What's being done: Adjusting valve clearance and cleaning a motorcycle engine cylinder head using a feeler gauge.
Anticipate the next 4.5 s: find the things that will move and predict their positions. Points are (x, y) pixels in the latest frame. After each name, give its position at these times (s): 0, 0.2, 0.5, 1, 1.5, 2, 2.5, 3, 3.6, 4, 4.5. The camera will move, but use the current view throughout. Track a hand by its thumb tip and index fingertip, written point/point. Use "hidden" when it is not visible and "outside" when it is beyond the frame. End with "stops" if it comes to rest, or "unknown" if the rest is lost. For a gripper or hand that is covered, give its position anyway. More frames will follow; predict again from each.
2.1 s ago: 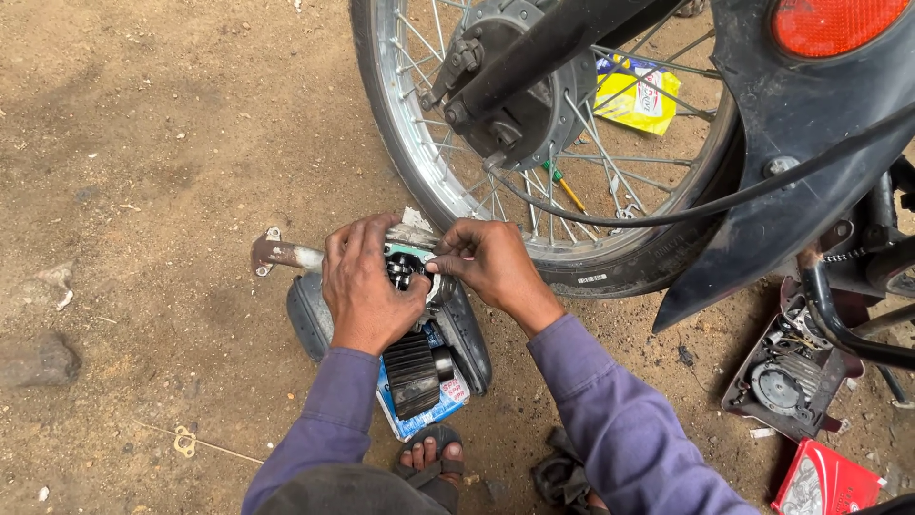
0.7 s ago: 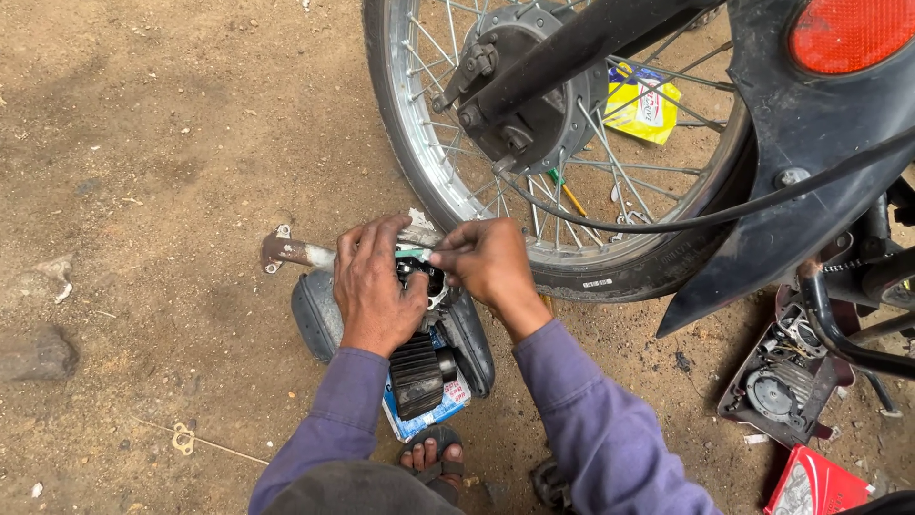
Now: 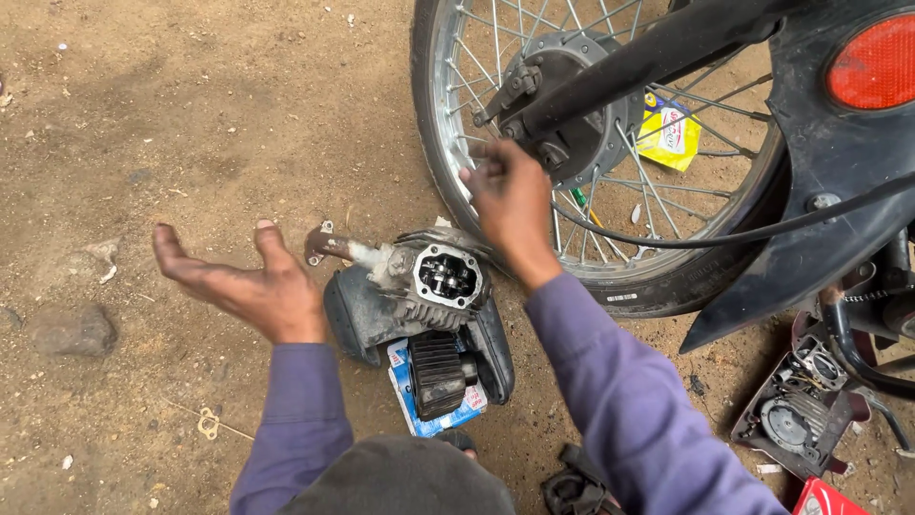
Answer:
thin metal blade with pink handle: (466, 176) (492, 245) (495, 269) (478, 257) (479, 277) (473, 278) (473, 271) (470, 268) (491, 261) (458, 273) (420, 311)
finned metal cylinder head: (440, 279) (440, 279) (441, 281) (438, 276) (443, 278) (439, 279) (437, 276) (435, 277) (436, 279) (425, 278) (414, 270)
left hand: (260, 219)/(161, 232) (412, 242)/(341, 187) (439, 255)/(414, 225) (438, 246)/(413, 224) (443, 251)/(415, 227) (439, 250)/(412, 228) (441, 250)/(412, 228) (439, 251)/(411, 229) (429, 250)/(408, 229) (414, 253)/(400, 228) (406, 250)/(393, 225)
right hand: (465, 175)/(475, 162) (486, 242)/(487, 246) (504, 281)/(500, 278) (487, 266)/(475, 253) (487, 283)/(471, 273) (486, 283)/(468, 275) (490, 271)/(469, 271) (492, 270)/(471, 264) (498, 270)/(493, 253) (461, 279)/(472, 269) (440, 271)/(450, 262)

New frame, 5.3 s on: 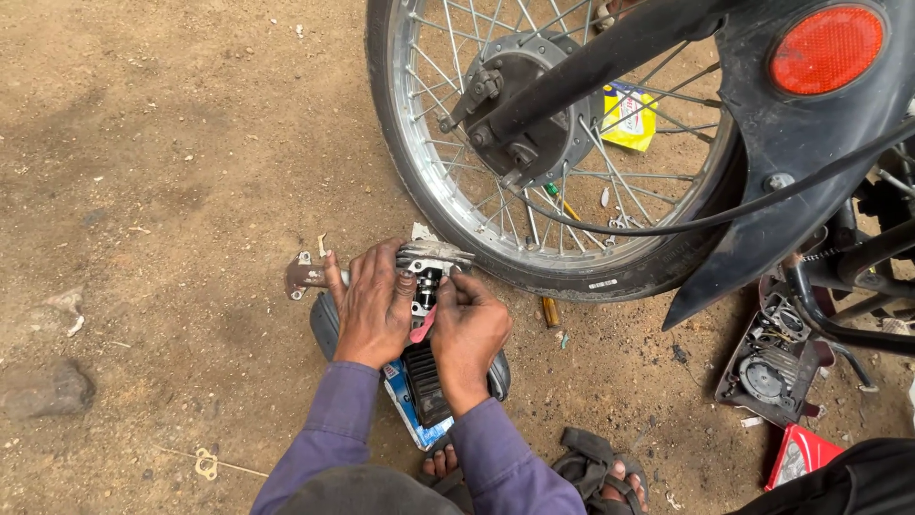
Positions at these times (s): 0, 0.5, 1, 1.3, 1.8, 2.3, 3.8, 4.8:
thin metal blade with pink handle: (425, 323) (408, 330) (417, 342) (433, 328) hidden hidden hidden hidden
left hand: (407, 272)/(398, 240) (404, 269)/(400, 245) (402, 268)/(399, 244) (390, 270)/(395, 243) stops
right hand: (444, 284)/(450, 277) (423, 275)/(423, 269) (417, 284)/(418, 277) (428, 270)/(429, 268) (414, 285)/(416, 281) (415, 279)/(415, 279) (415, 279)/(414, 268) (414, 279)/(414, 266)

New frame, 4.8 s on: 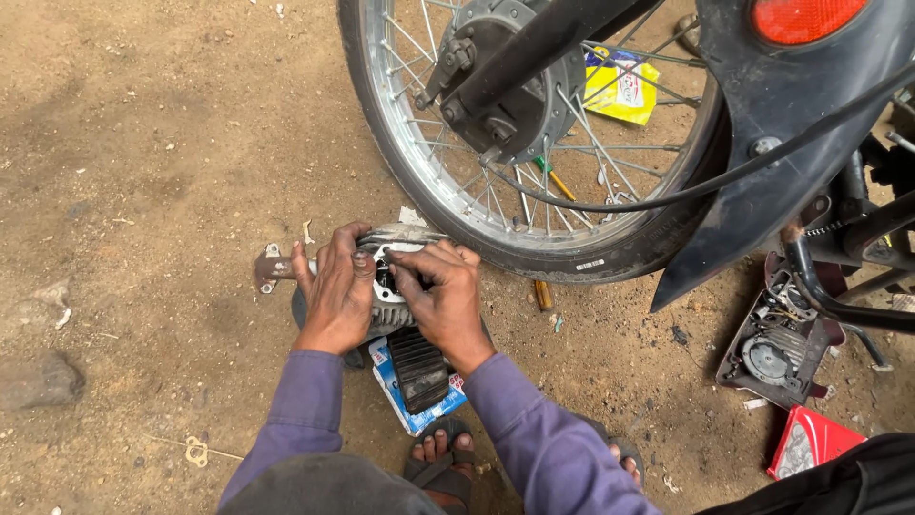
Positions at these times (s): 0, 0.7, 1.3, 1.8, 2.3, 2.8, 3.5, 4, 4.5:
thin metal blade with pink handle: hidden hidden hidden (491, 269) (451, 273) (436, 268) (687, 377) stops
dark dirty rag: (563, 446) (563, 446) (563, 446) (563, 446) (563, 446) (563, 446) (563, 446) (563, 446) (625, 429)
left hand: (361, 256)/(367, 231) (362, 250)/(367, 231) (349, 249)/(369, 234) (362, 249)/(369, 229) (364, 258)/(364, 229) (362, 257)/(362, 234) (350, 238)/(349, 227) (370, 243)/(362, 231) (366, 248)/(360, 234)
right hand: (394, 269)/(393, 255) (395, 267)/(394, 255) (400, 304)/(394, 297) (497, 274)/(504, 268) (466, 284)/(461, 268) (447, 280)/(436, 267) (638, 383)/(659, 368) (585, 453)/(595, 426) (627, 420)/(648, 405)

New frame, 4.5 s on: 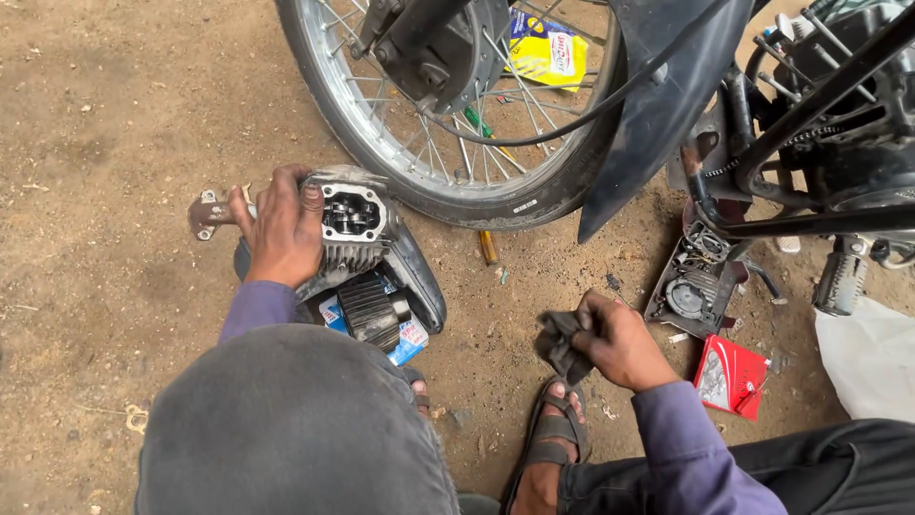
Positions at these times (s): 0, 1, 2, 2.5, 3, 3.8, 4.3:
dark dirty rag: (566, 343) (542, 338) (428, 216) (351, 241) (387, 209) (435, 203) (437, 230)
left hand: (310, 181)/(307, 177) (313, 192)/(310, 179) (368, 281)/(310, 168) stops
right hand: (574, 348)/(592, 333) (527, 303)/(542, 294) (420, 204)/(397, 190) (375, 245)/(339, 233) (395, 216)/(370, 196) (452, 218)/(414, 202) (416, 220)/(391, 208)

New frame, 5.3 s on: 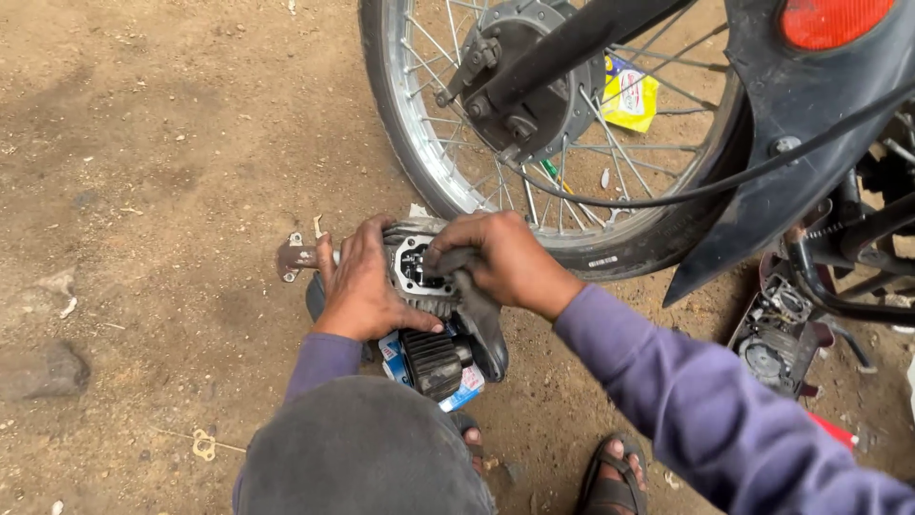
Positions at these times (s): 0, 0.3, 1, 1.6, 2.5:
dark dirty rag: (469, 286) (437, 275) (421, 270) (463, 275) (487, 277)
left hand: (439, 331)/(388, 220) (441, 332)/(386, 219) (439, 334)/(389, 218) (440, 332)/(388, 218) (350, 296)/(359, 222)
right hand: (461, 282)/(434, 270) (459, 285)/(444, 276) (439, 270)/(417, 249) (462, 283)/(451, 259) (490, 284)/(479, 251)

